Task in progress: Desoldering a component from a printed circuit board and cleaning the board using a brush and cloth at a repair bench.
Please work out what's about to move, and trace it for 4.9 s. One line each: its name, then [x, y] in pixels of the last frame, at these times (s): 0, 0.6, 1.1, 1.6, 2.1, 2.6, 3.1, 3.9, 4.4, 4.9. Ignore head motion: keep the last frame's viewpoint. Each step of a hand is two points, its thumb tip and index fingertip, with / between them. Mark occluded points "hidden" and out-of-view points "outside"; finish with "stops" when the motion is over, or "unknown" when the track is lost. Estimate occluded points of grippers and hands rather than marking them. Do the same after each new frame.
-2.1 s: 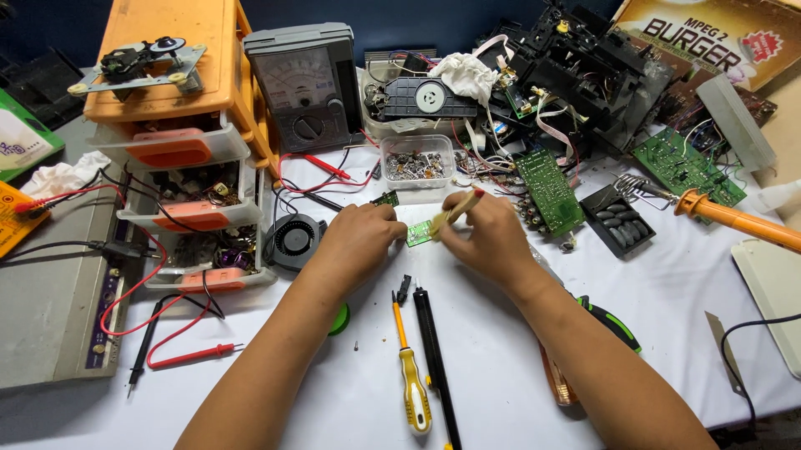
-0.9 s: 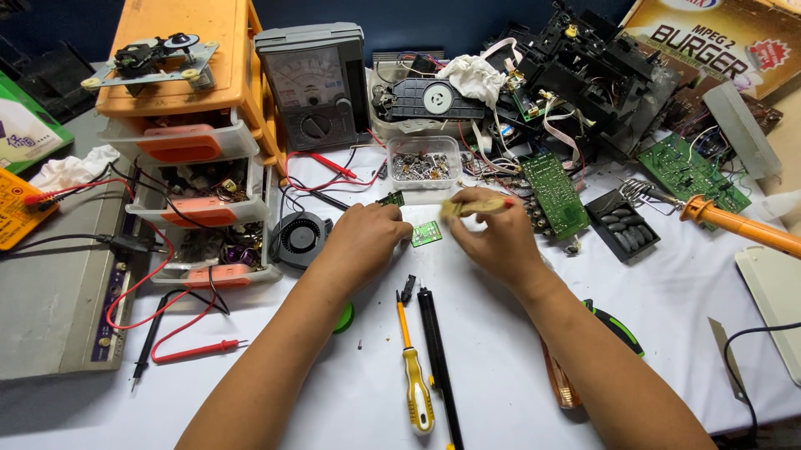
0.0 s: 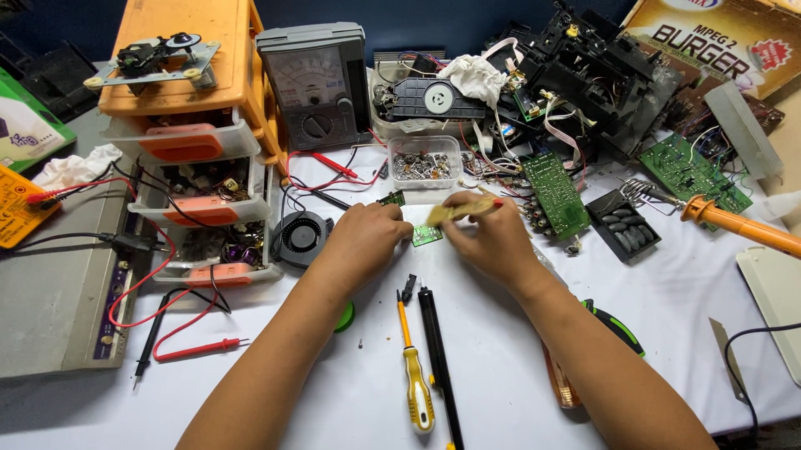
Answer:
wooden-handled brush: [463, 211] [488, 265] [484, 287] stops
crumpled white cloth: [473, 77] [473, 77] [466, 74] [541, 143] [423, 227] [417, 229] hidden hidden hidden hidden
right hand: [444, 223]/[444, 210] [493, 289]/[494, 254] [492, 93]/[495, 88] [551, 86]/[551, 102] [439, 232]/[430, 226] [437, 238]/[428, 235] [427, 228]/[419, 225] [422, 235]/[417, 228] [417, 234]/[419, 229] [414, 238]/[418, 233]

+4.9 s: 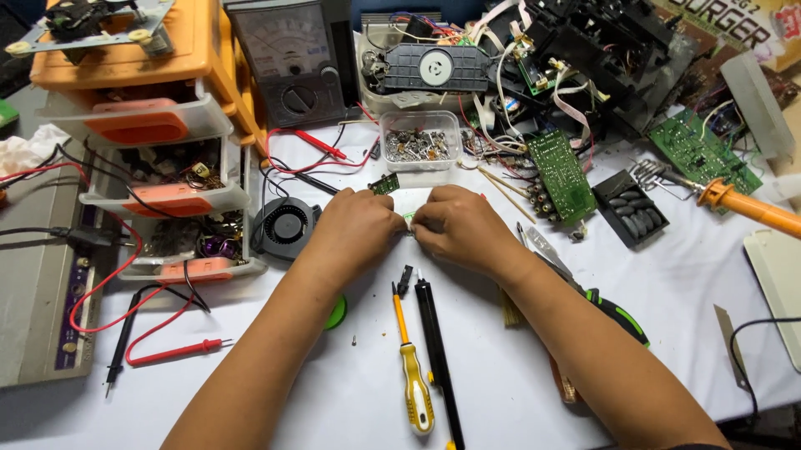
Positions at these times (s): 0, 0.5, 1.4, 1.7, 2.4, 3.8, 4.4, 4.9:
crumpled white cloth: hidden hidden [457, 227] [454, 241] [460, 260] [457, 259] [453, 250] [450, 249]
right hand: [412, 227]/[415, 222] [415, 229]/[413, 220] [443, 203]/[443, 198] [438, 212]/[434, 207] [427, 230]/[428, 226] [434, 231]/[428, 221] [433, 215]/[429, 207] [433, 212]/[427, 204]

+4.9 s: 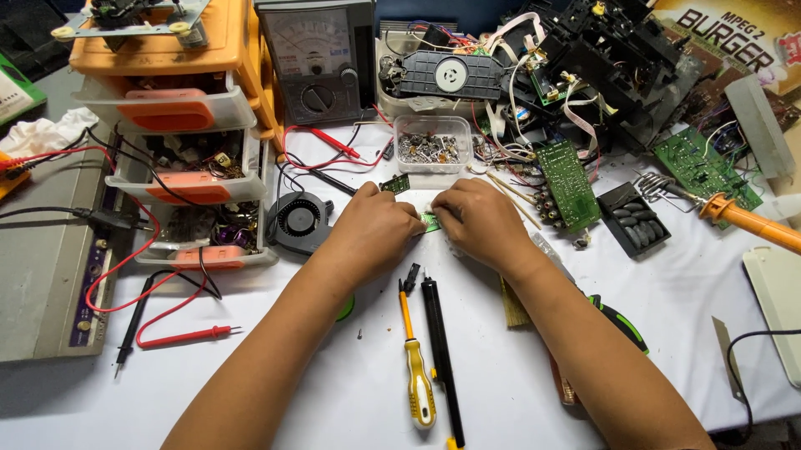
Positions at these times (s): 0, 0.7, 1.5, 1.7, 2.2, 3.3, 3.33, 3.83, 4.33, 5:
crumpled white cloth: [456, 249] [456, 244] hidden hidden hidden [484, 224] [486, 226] [485, 347] stops
orange soldering iron: [745, 219] [745, 219] [745, 219] [745, 219] [745, 219] [745, 219] [745, 219] [745, 219] [745, 219] [763, 228]
left hand: [406, 229]/[413, 237] [407, 228]/[414, 236] [408, 230]/[416, 236] [405, 229]/[415, 236] [405, 232]/[415, 237] [407, 232]/[416, 235] [406, 232]/[416, 235] [407, 233]/[404, 238] [421, 240]/[401, 226] [416, 234]/[413, 223]
right hand: [442, 212]/[436, 204] [445, 208]/[440, 202] [452, 226]/[445, 220] [452, 228]/[447, 223] [452, 227]/[446, 217] [471, 201]/[459, 193] [473, 205]/[460, 197] [572, 258]/[569, 248] [744, 249]/[758, 263] [782, 229]/[767, 230]

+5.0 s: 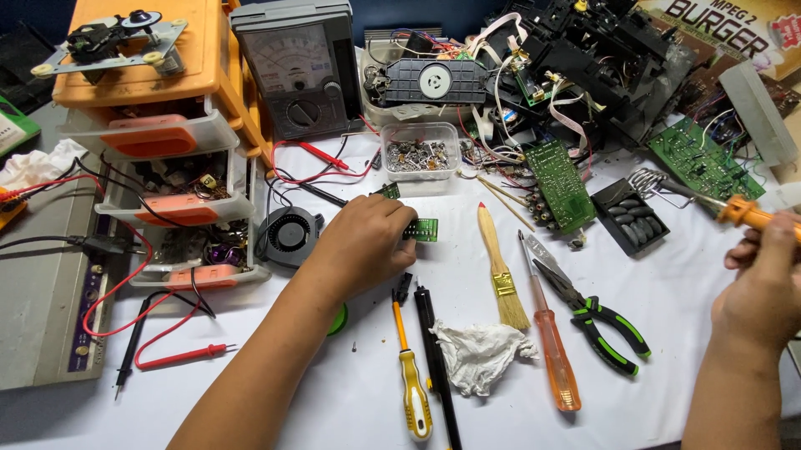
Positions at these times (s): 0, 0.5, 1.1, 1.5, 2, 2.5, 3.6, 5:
small green circuit board: [421, 230] [433, 227] [435, 234] [437, 237] [438, 238] [437, 239] [439, 239] [422, 222]
orange soldering iron: [763, 219] [788, 184] [642, 264] [612, 265] [602, 264] [600, 265] [602, 265] [782, 194]
left hand: [407, 242]/[403, 230] [419, 238]/[427, 211] [420, 244]/[427, 224] [423, 248]/[430, 226] [425, 248]/[430, 226] [424, 247]/[429, 228] [425, 249]/[432, 227] [413, 235]/[411, 216]
right hand: [785, 219]/[770, 220] outside [612, 255]/[609, 250] [584, 259]/[583, 252] [575, 259]/[573, 252] [572, 262]/[571, 254] [575, 259]/[573, 254] [757, 172]/[762, 182]

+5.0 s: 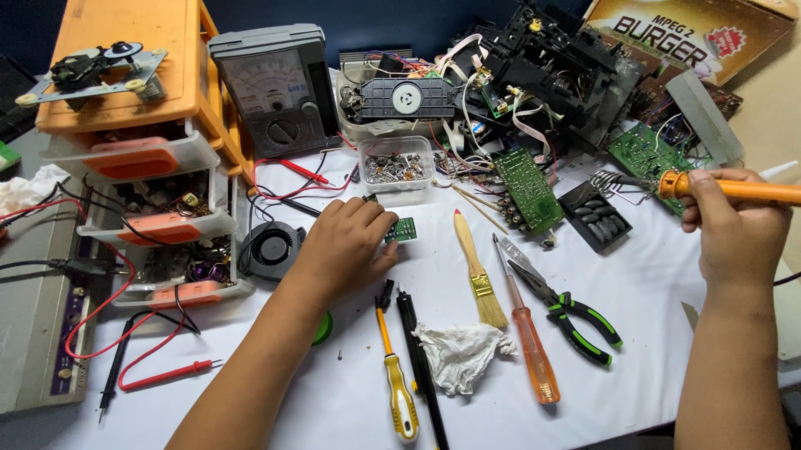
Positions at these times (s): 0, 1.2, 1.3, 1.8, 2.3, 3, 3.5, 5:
small green circuit board: [399, 230] [396, 240] [397, 241] [387, 241] [392, 240] [390, 242] hidden [394, 238]
crumpled white cloth: [462, 354] [467, 302] [456, 268] [399, 240] [401, 228] [395, 228] [390, 226] [405, 267]
orange soldering iron: [718, 188] [698, 208] stops
left hand: [391, 243]/[388, 225] [385, 247]/[383, 224] [381, 247]/[377, 230] [380, 247]/[377, 236] [380, 247]/[377, 238] [379, 248]/[379, 236] [376, 248]/[377, 242] [377, 248]/[377, 233]
right hand: [698, 170]/[704, 178] [480, 293]/[470, 284] [469, 254]/[460, 246] [410, 255]/[405, 247] [413, 235]/[410, 229] [403, 242]/[404, 244] [393, 251]/[397, 250] [413, 265]/[411, 264]

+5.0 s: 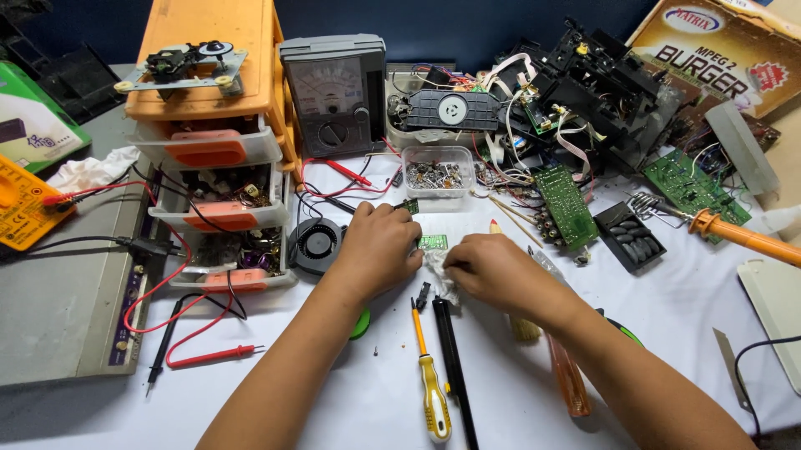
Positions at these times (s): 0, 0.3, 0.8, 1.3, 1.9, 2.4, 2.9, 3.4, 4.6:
small green circuit board: [432, 243] [435, 250] [450, 242] [471, 230] [466, 244] [451, 260] [453, 256] [454, 253] [475, 236]
crumpled white cloth: [439, 271] [493, 344] [500, 351] stops
left hand: [415, 251]/[416, 236] [416, 253]/[422, 234] [434, 242]/[435, 233] [416, 205]/[433, 184] [403, 249]/[416, 214] [441, 272]/[445, 246] [446, 268]/[445, 243] [438, 263]/[443, 237] [398, 217]/[397, 205]
right hand: [453, 269]/[449, 269] [494, 306]/[484, 302] [458, 260]/[452, 241] [490, 237]/[481, 223] [482, 252]/[476, 234] [471, 270]/[464, 246] [464, 273]/[463, 242] [464, 269]/[464, 237] [488, 251]/[486, 224]

